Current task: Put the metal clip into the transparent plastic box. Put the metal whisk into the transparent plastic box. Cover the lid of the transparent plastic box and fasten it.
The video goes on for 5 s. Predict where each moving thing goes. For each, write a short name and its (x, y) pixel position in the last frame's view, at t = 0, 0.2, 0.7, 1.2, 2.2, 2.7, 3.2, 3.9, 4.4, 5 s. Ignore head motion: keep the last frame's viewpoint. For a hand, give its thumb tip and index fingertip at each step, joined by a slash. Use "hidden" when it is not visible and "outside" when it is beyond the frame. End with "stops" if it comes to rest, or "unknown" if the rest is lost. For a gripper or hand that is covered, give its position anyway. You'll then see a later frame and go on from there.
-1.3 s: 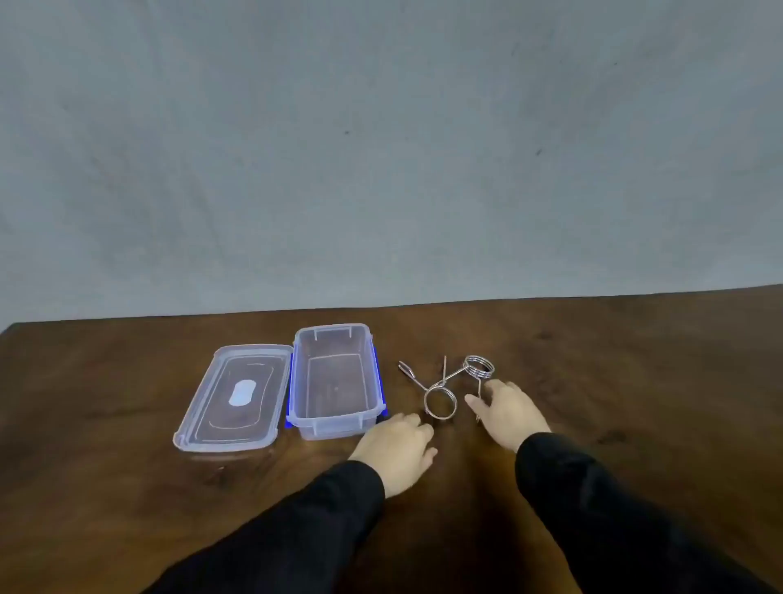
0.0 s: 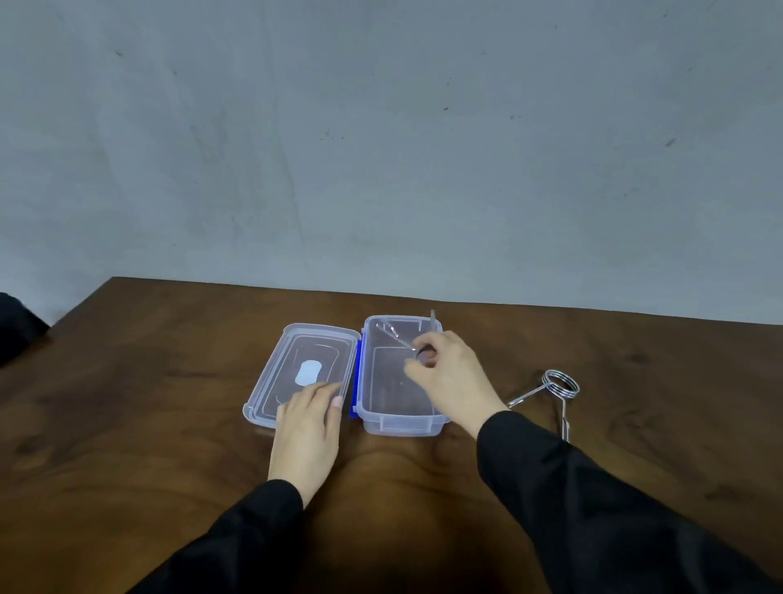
metal spring clip: (417, 344) (402, 361) (396, 386) (408, 394) stops
coiled metal spring clip (whisk): (553, 394) (553, 394) (553, 394) (551, 387) (395, 351) (395, 366) (409, 371) stops
transparent plastic lid with label: (306, 375) (306, 375) (306, 375) (306, 375) (306, 375) (306, 375) (306, 371) (405, 307) (412, 358) (409, 371)
left hand: (337, 397)/(340, 386) (336, 416)/(340, 402) (340, 415)/(342, 399) (343, 417)/(345, 401) (346, 412)/(348, 397) (350, 418)/(348, 396) (345, 415)/(343, 414) (338, 321)/(357, 322) (382, 380)/(364, 358) (378, 385)/(374, 372)
right hand: (410, 359)/(413, 345) (388, 375)/(394, 371) (395, 364)/(405, 365) (516, 380)/(582, 388) (377, 361)/(398, 339) (376, 371)/(402, 354) (442, 371)/(440, 369) (426, 324)/(433, 310) (444, 358)/(439, 344) (442, 368)/(437, 360)

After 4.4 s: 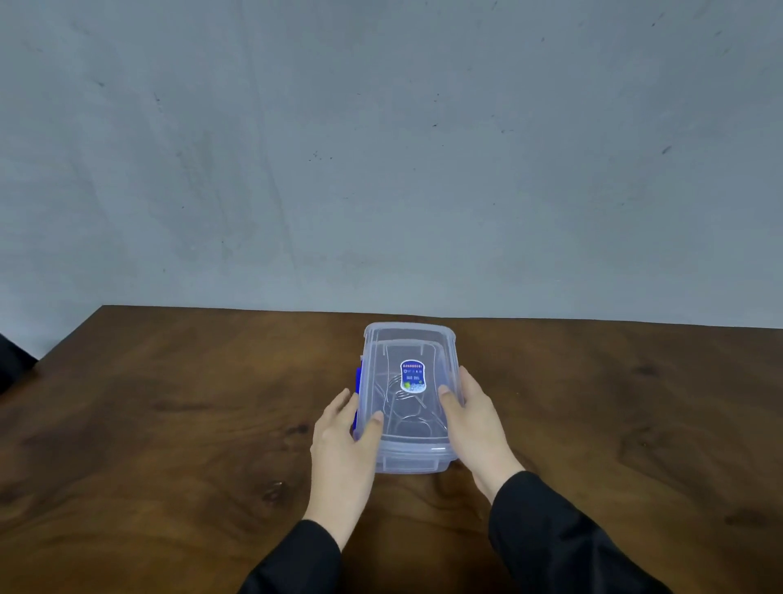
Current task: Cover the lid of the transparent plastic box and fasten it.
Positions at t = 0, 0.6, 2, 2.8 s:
left hand: (378, 410)/(360, 386) (375, 415)/(371, 400) (392, 390)/(385, 372) (393, 384)/(379, 364)
right hand: (442, 383)/(437, 368) (441, 393)/(436, 383) (444, 396)/(446, 383) (452, 386)/(460, 368)

